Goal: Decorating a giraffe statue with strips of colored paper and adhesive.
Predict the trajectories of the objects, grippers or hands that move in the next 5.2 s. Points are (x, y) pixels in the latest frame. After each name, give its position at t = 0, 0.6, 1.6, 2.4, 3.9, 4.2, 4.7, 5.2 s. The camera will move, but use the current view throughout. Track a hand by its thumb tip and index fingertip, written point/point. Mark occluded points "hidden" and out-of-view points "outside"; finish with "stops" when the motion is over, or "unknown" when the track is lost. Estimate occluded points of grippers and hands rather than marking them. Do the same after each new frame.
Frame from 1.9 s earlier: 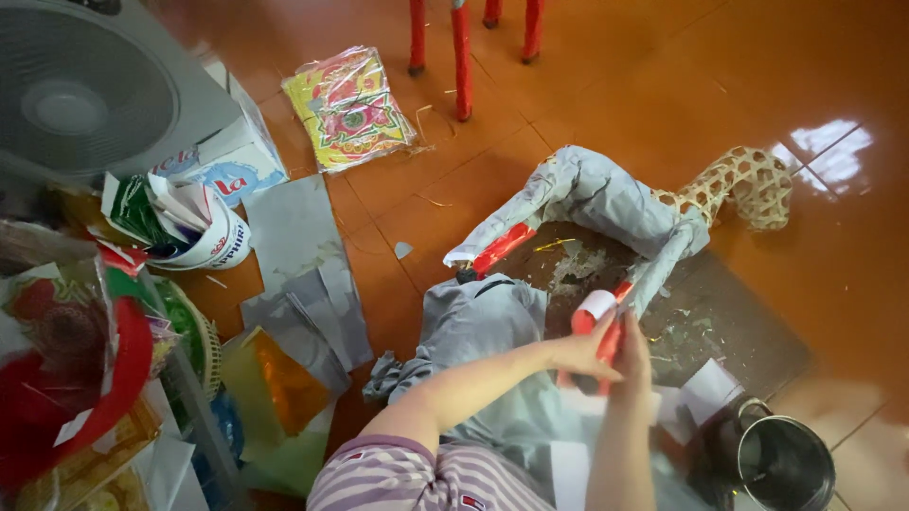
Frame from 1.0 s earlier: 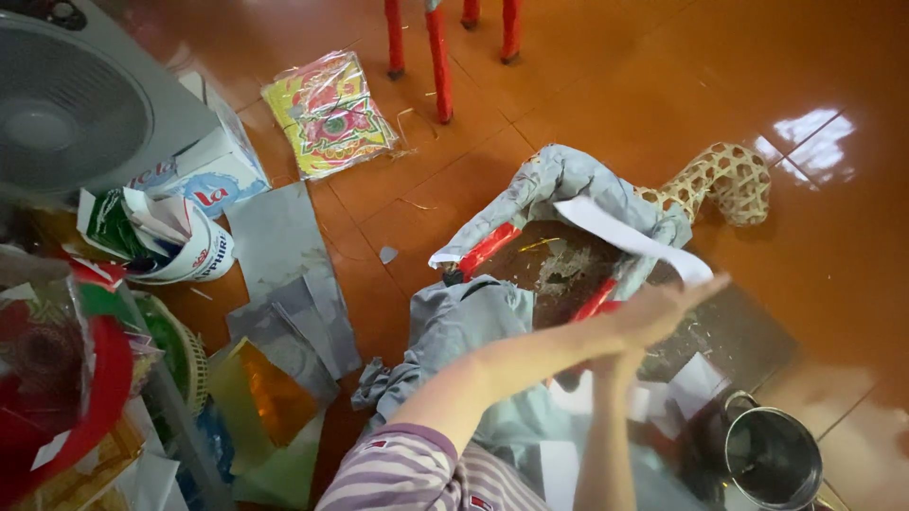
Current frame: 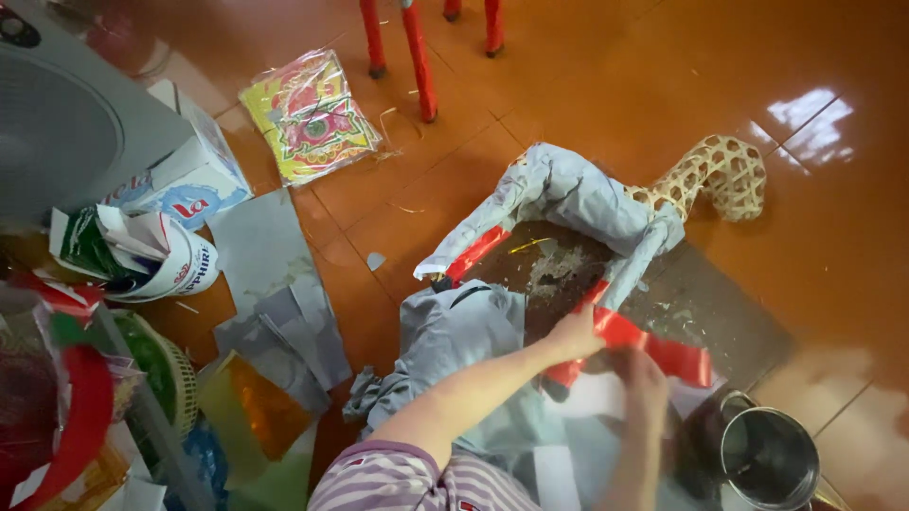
paper-covered bamboo giraffe statue: (594, 203) (604, 206) (597, 200) (602, 205) (598, 183) (614, 199) (598, 201) (594, 199)
red paper strip with white back: (646, 345) (586, 300) (664, 304) (598, 289) (622, 253) (661, 254) (666, 274) (646, 258)
thin dark glue brush: hidden hidden hidden hidden hidden (775, 489) (771, 479) (676, 443)
left hand: (604, 341)/(588, 303) (614, 372)/(602, 294) (635, 325)/(614, 288) (622, 343)/(610, 276) (618, 309)/(622, 249) (660, 272)/(645, 211) (649, 258)/(653, 250) (631, 239)/(642, 240)
right hand: (638, 352)/(630, 346) (614, 304)/(602, 306) (693, 333)/(695, 324) (620, 285)/(613, 285) (640, 251)/(622, 254) (653, 264)/(638, 257) (702, 483)/(720, 484) (666, 425)/(670, 409)

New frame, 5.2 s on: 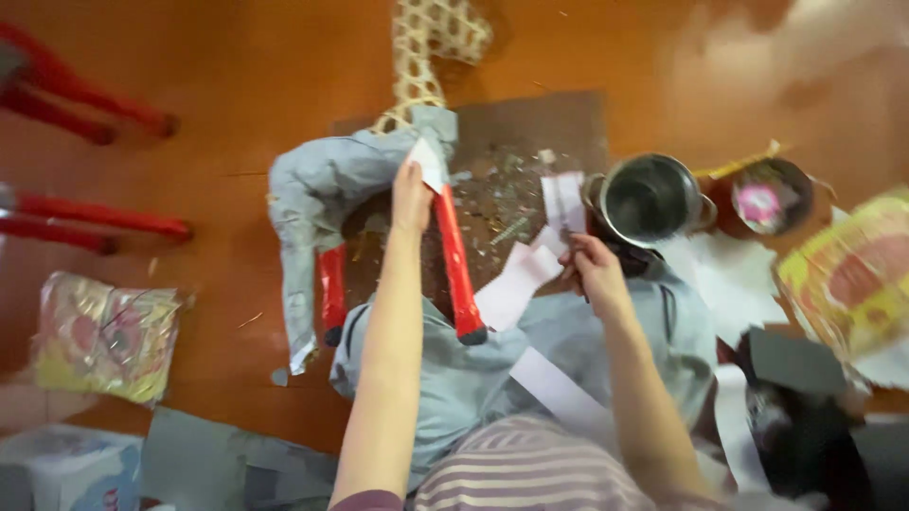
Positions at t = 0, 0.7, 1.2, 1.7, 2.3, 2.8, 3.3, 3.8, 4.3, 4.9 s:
paper-covered bamboo giraffe statue: (358, 163) (359, 165) (346, 167) (348, 177) (374, 201) (365, 205) (370, 184) (400, 191) (360, 218) (374, 247)
red paper strip with white back: (429, 166) (435, 173) (440, 185) (445, 196) (459, 226) (469, 213) (485, 162) (517, 145) hidden hidden
thin dark glue brush: (577, 267) hidden hidden (699, 168) stops
left hand: (414, 158)/(424, 148) (438, 188)/(433, 155) (431, 162)/(444, 152) (438, 186)/(417, 174) (484, 251)/(432, 219) (319, 367)/(328, 345) (395, 307)/(396, 290) (400, 327)/(405, 313) (407, 324)/(399, 312) (415, 296)/(415, 288)
right hand: (575, 250)/(567, 237) (519, 215)/(515, 199) (552, 227)/(543, 227) (462, 197)/(465, 203) (460, 189)/(456, 195) (487, 242)/(469, 246) (572, 246)/(553, 248) (509, 310)/(508, 315) (404, 314)/(397, 271) (418, 291)/(420, 257)

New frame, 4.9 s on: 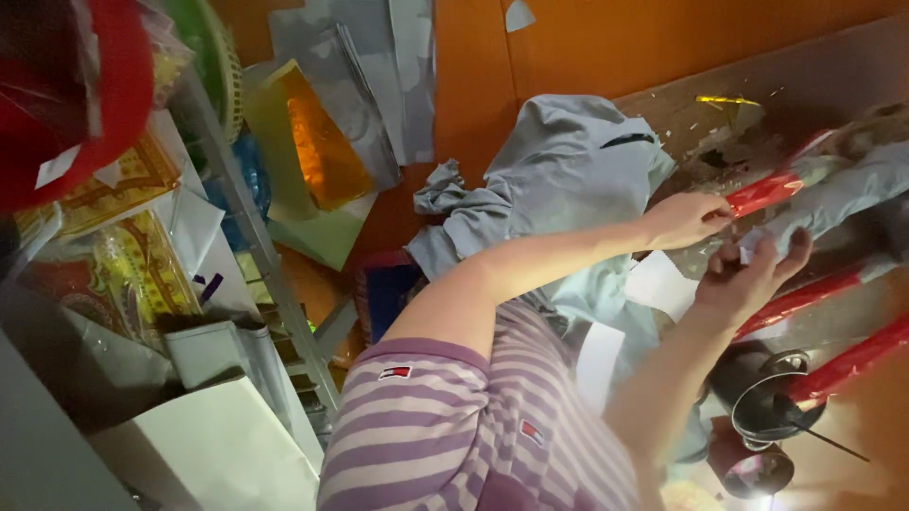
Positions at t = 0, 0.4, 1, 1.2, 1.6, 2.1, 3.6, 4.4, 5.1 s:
paper-covered bamboo giraffe statue: (873, 192) (815, 232) stops
green-covered notebook: (324, 234) (324, 234) (324, 234) (324, 234) (329, 211) (384, 160) (679, 189) (659, 191) (589, 191)
gold foil sheet: (321, 142) (321, 142) (345, 124) (346, 111) (336, 92) stops
left hand: (728, 222)/(730, 216) (578, 107)/(582, 103) (374, 194)/(374, 188) (371, 169)/(370, 151) (371, 187)/(365, 161) (339, 147)/(343, 134) (548, 193)/(557, 183) (550, 195)/(557, 185) (461, 149)/(458, 133)
right hand: (766, 241)/(807, 230) (773, 276)/(801, 262) (726, 289)/(731, 276) (722, 286)/(724, 274) (718, 283)/(716, 273) (708, 275)/(706, 268) (613, 229)/(628, 206) (614, 230)/(621, 215) (643, 233)/(640, 249)

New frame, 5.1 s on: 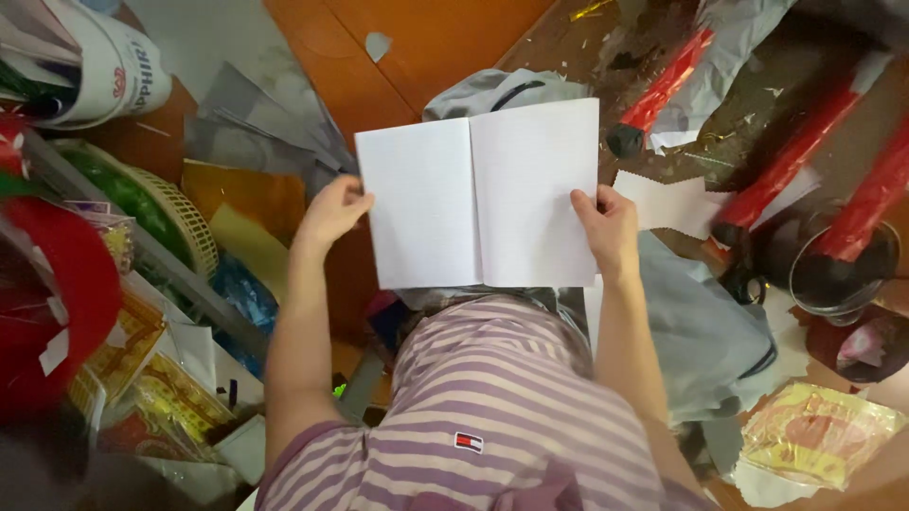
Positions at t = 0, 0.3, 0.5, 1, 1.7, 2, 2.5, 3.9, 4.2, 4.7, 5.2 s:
paper-covered bamboo giraffe statue: (788, 35) (788, 35) (788, 35) (788, 35) (788, 35) (788, 35) (788, 35) outside outside outside outside
green-covered notebook: (476, 199) (474, 198) (471, 204) (470, 204) (381, 193) (391, 194) (418, 185) (365, 229) stops
white notebook page: (537, 193) (532, 200) (528, 205) (521, 215) (454, 248) (452, 266) (501, 224) (647, 166) (633, 168) (627, 177) (662, 148)
left hand: (371, 195)/(365, 179) (456, 126)/(453, 102) (467, 129)/(462, 119) (464, 130)/(464, 125) (275, 142)/(271, 135) (287, 122)/(287, 118) (304, 112)/(301, 117) (722, 68)/(713, 49) (755, 65)/(716, 66) (746, 70)/(704, 77) (748, 75)/(743, 38)
right hand: (574, 194)/(579, 209) (568, 200)/(572, 202) (562, 209)/(575, 211) (567, 178)/(566, 194) (534, 217)/(511, 223) (525, 272)/(503, 242) (536, 231)/(534, 228) (726, 84)/(774, 66) (728, 94)/(786, 80) (740, 87)/(783, 66) (709, 103)/(694, 97)

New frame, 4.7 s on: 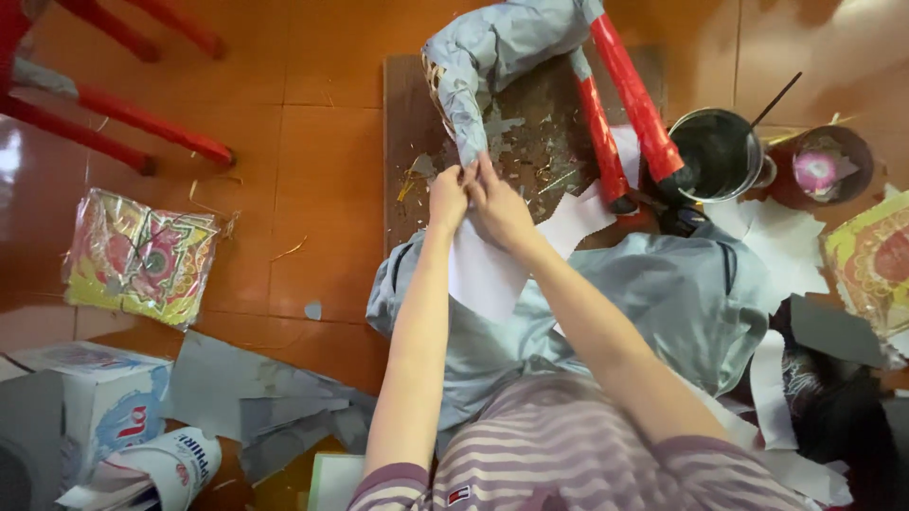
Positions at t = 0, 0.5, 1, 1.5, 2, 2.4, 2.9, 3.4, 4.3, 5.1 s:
paper-covered bamboo giraffe statue: (514, 35) (512, 48) (503, 76) (472, 101) (463, 119) (459, 122) (457, 126) (457, 120) (496, 45) (501, 56)
white notebook page: (486, 270) (488, 234) (487, 205) (495, 225) (486, 214) (482, 211) (480, 224) (471, 191) (463, 194) (461, 203)
left hand: (474, 163)/(466, 181) (467, 172)/(449, 160) (491, 216)/(490, 199) (489, 219)/(490, 209) (491, 221)/(489, 209) (498, 224)/(486, 208) (484, 201)/(486, 202) (466, 198)/(477, 197) (471, 203)/(472, 190) (459, 205)/(469, 203)
right hand: (470, 181)/(483, 148) (483, 190)/(479, 190) (498, 190)/(489, 207) (516, 236)/(515, 226) (495, 259)/(490, 246) (521, 275)/(502, 248) (492, 263)/(482, 246) (482, 209)/(488, 199) (447, 193)/(461, 189) (467, 200)/(490, 170)

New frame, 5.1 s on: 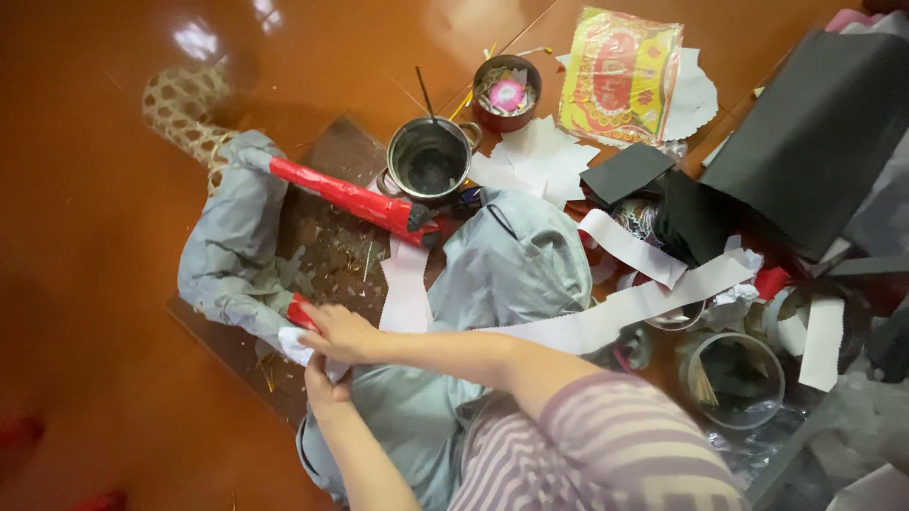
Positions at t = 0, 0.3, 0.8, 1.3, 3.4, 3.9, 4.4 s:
paper-covered bamboo giraffe statue: (234, 227) (238, 227) (239, 233) (230, 238) (243, 205) stops
white notebook page: (303, 348) (311, 349) (309, 367) (301, 373) (326, 320) stops
small black paper sheet: (626, 173) (626, 173) (626, 173) (626, 173) (455, 277) (418, 357) (396, 345)
left hand: (317, 341)/(327, 329) (324, 345)/(332, 336) (320, 357)/(320, 343) (297, 367)/(297, 361) (425, 394)/(372, 364) (385, 406)/(383, 394) (361, 380)/(376, 367)
right hand: (299, 345)/(303, 304) (337, 389)/(324, 336) (437, 446)/(380, 431) (624, 447)/(589, 470) (491, 307)/(479, 301) (421, 329)/(411, 323) (402, 317)/(396, 306)

